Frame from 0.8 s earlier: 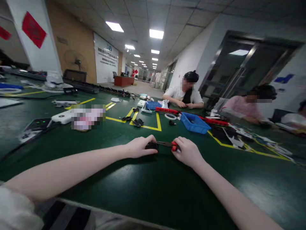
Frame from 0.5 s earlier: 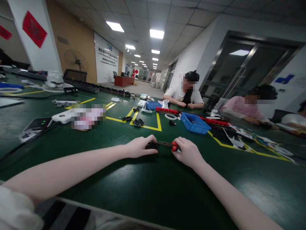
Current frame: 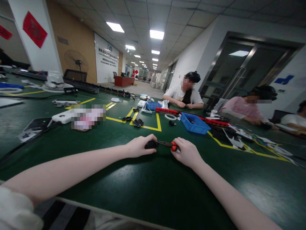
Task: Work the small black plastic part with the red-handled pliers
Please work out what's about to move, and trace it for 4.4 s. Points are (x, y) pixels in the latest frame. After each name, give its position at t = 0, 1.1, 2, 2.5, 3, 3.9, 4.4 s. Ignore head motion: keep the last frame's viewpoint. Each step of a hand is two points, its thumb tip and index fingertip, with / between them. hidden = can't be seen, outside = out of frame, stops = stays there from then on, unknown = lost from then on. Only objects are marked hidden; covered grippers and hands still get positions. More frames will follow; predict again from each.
right hand: (173, 149)/(174, 147) (176, 146)/(174, 142) (173, 150)/(172, 146) (173, 151)/(172, 148) (173, 149)/(174, 146) (175, 147)/(173, 141) (175, 147)/(173, 142)

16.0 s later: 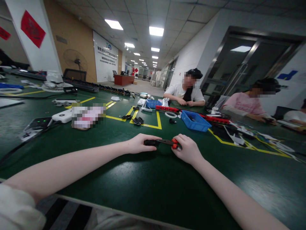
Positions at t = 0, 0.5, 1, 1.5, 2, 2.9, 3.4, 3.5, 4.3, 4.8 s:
small black plastic part: (151, 142) (151, 141) (151, 142) (151, 142) (150, 144) (152, 146) (152, 147) stops
left hand: (156, 150)/(163, 138) (157, 148)/(162, 138) (156, 149)/(162, 137) (156, 151)/(162, 137) (154, 151)/(158, 140) (155, 151)/(157, 147) stops

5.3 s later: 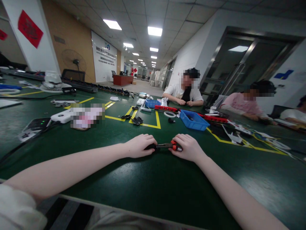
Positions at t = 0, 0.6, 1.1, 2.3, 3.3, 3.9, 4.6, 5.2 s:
left hand: (154, 151)/(157, 147) (155, 152)/(158, 147) (155, 154)/(157, 147) (155, 154)/(157, 148) (155, 156)/(157, 148) (155, 154)/(157, 147) (155, 153)/(156, 147) (156, 157)/(156, 148)

